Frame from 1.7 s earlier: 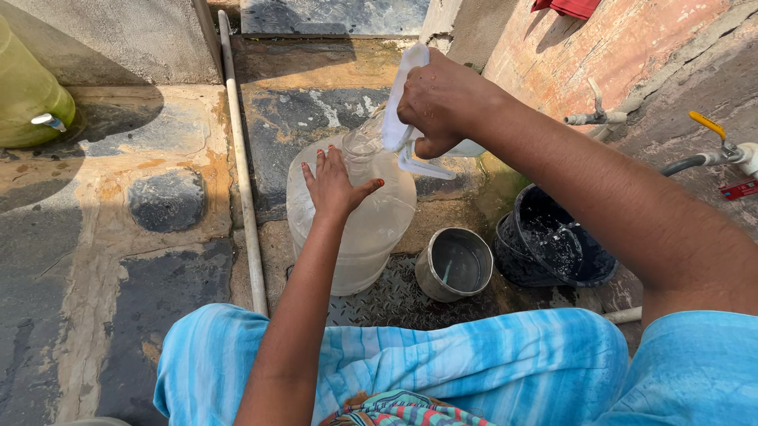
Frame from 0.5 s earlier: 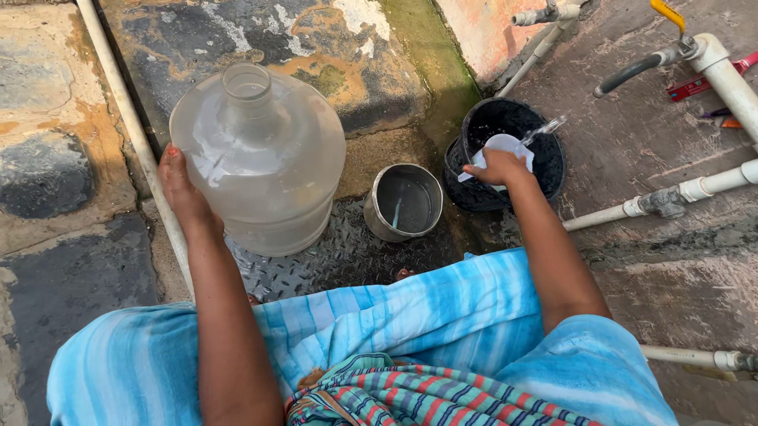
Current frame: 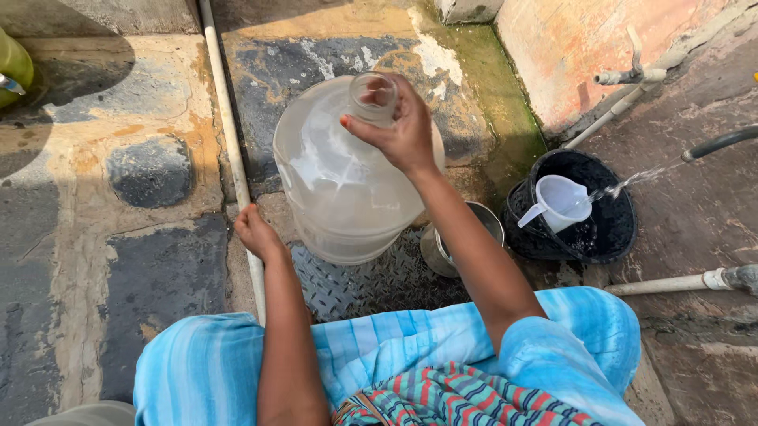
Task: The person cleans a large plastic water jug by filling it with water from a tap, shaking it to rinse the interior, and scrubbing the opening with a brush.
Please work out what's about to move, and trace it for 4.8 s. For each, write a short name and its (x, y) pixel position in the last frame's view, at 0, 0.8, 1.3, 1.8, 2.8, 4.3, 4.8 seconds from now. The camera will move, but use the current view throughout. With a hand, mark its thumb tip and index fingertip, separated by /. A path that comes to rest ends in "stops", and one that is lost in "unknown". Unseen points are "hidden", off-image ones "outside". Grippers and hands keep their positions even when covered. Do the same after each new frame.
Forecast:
large clear plastic water jug: (353, 169) (356, 100) (448, 96) (353, 184) (357, 171) (424, 89) (461, 60)
left hand: (251, 197)/(252, 201) (252, 236)/(263, 195) (235, 124)/(256, 88) (275, 106)/(233, 135) (274, 126)/(236, 139) unknown
right hand: (344, 117)/(366, 80) (459, 35)/outside (752, 86)/(688, 87) (487, 182)/(473, 207) (496, 171)/(480, 187) (418, 167)/(396, 160) (408, 146)/(388, 135)

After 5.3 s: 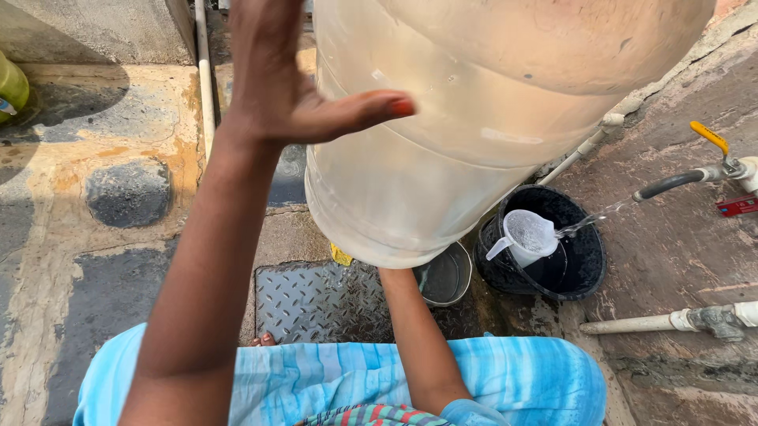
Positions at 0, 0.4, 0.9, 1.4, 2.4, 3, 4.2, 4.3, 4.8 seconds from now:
large clear plastic water jug: (462, 106) (509, 105) (489, 81) (545, 110) (482, 114) (477, 90) (358, 209) (370, 201) (373, 174)
yellow tap lever: (711, 136) (711, 136) (711, 136) (711, 136) (711, 136) (757, 141) (718, 136) stops
left hand: (347, 142)/(284, 2) (431, 229)/(405, 186) (455, 202)/(447, 185) (467, 230)/(461, 213) (497, 209)/(484, 187) (445, 186)/(432, 168) (351, 147)/(406, 168) (367, 150)/(407, 171) (401, 174)/(366, 120)
right hand: (393, 187)/(376, 175) (429, 200)/(415, 187) (447, 189)/(431, 177) (476, 218)/(459, 202) (507, 205)/(486, 194) (633, 126)/(688, 107) (383, 139)/(396, 134) (431, 143)/(434, 142) (513, 265)/(513, 252)

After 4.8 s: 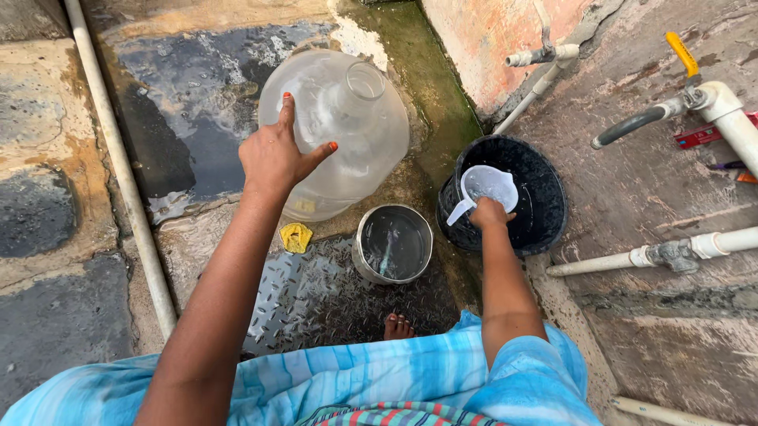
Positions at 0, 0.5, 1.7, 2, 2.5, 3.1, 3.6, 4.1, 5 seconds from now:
large clear plastic water jug: (332, 136) (332, 136) (332, 136) (332, 136) (332, 136) (332, 136) (332, 136) (291, 164) (280, 120)
white plastic measuring mug: (488, 192) (496, 195) (387, 63) (393, 50) (371, 35) (403, 58) (493, 217) stops
left hand: (338, 151)/(283, 93) (318, 148)/(251, 118) (329, 121)/(286, 78) (328, 119)/(287, 79) (330, 119)/(286, 83) (328, 127)/(288, 87) (329, 154)/(301, 109) (184, 258)/(199, 252) (153, 248)/(173, 217)
right hand: (476, 217)/(474, 202) (497, 189)/(512, 185) (395, 80)/(394, 49) (399, 69)/(397, 39) (372, 69)/(376, 41) (415, 98)/(421, 90) (405, 191)/(433, 141) (313, 105)/(339, 79) (320, 34)/outside

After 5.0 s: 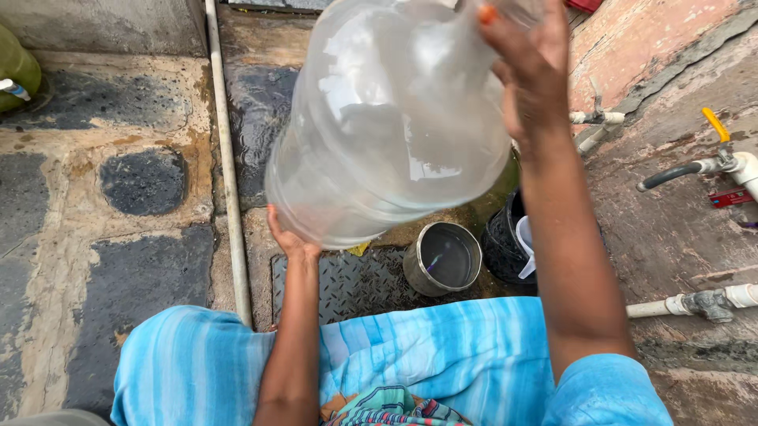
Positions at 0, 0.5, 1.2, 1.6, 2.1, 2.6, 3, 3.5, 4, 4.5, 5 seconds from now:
large clear plastic water jug: (388, 124) (346, 150) (372, 148) (367, 117) (345, 174) (373, 81) (349, 199) (372, 108) (366, 171) (343, 168) (336, 98)
left hand: (270, 209)/(281, 193) (274, 94)/(223, 88) (268, 105)/(254, 117) (175, 87)/(217, 109) (232, 112)/(230, 147) (141, 96)/(211, 91) (238, 109)/(235, 155) (170, 99)/(221, 110) (262, 131)/(245, 146) (225, 121)/(223, 143) (73, 117)/(146, 116)
right hand: (497, 38)/outside (489, 204)/(469, 228) (508, 180)/(488, 191) (548, 162)/(532, 162) (482, 195)/(464, 210) (556, 154)/(539, 138) (476, 208)/(461, 227) (549, 156)/(528, 151) (521, 170)/(504, 181) (489, 184)/(469, 197) (542, 149)/(526, 137)

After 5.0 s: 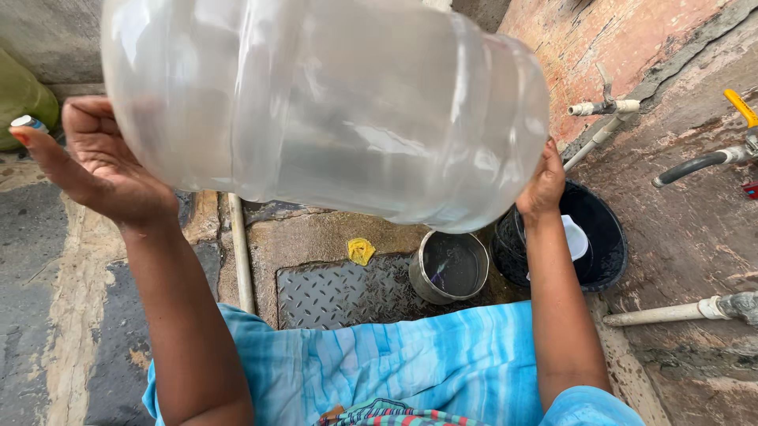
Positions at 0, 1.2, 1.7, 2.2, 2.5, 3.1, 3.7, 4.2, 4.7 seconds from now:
large clear plastic water jug: (326, 106) (349, 110) (325, 154) (467, 25) (458, 33) (423, 31) (484, 35) (439, 37) (425, 25)
left hand: (53, 141)/(131, 135) (245, 140)/(207, 112) (223, 120)/(179, 117) outside (370, 147)/(386, 140) (375, 146)/(390, 141) (379, 138)/(395, 133) (376, 139)/(392, 133) (371, 140)/(389, 134)
right hand: (543, 149)/(526, 137) (516, 164)/(495, 162) (490, 185)/(472, 198) (419, 148)/(421, 143) (382, 151)/(385, 140) (380, 147)/(397, 135) (376, 154)/(394, 138) (376, 149)/(392, 133) (376, 145)/(391, 131)

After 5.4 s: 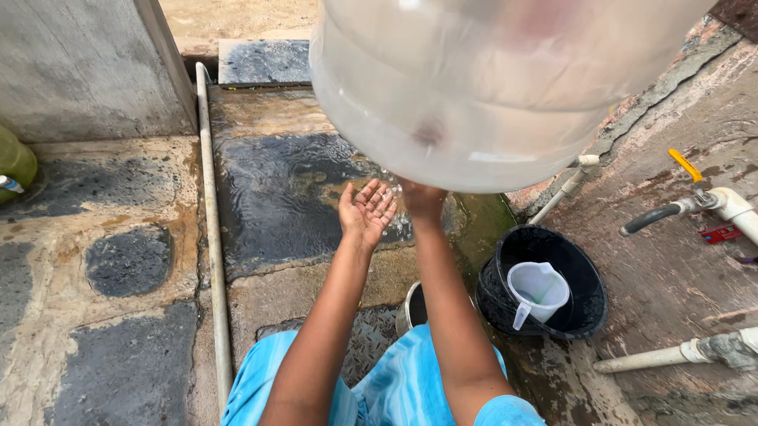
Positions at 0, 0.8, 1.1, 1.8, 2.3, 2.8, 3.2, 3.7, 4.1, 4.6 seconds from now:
large clear plastic water jug: (486, 65) (372, 58) (435, 80) (322, 84) (291, 103) (447, 87) (229, 112) (498, 92) (246, 111) (506, 69)
left hand: (349, 186)/(371, 180) (329, 191)/(354, 184) (309, 184)/(337, 179) (192, 150)/(234, 113) (180, 151)/(207, 111) (255, 150)/(293, 111) (139, 169)/(184, 113) (217, 148)/(259, 97) (142, 154)/(199, 109) (256, 142)/(282, 129)
right hand: (380, 171)/(397, 153) (356, 189)/(370, 167) (365, 197)/(378, 178) (376, 190)/(389, 171) (357, 216)/(365, 193) (381, 193)/(391, 175) (352, 217)/(360, 193) (377, 197)/(383, 175) (361, 203)/(371, 181) (396, 170)/(406, 147)

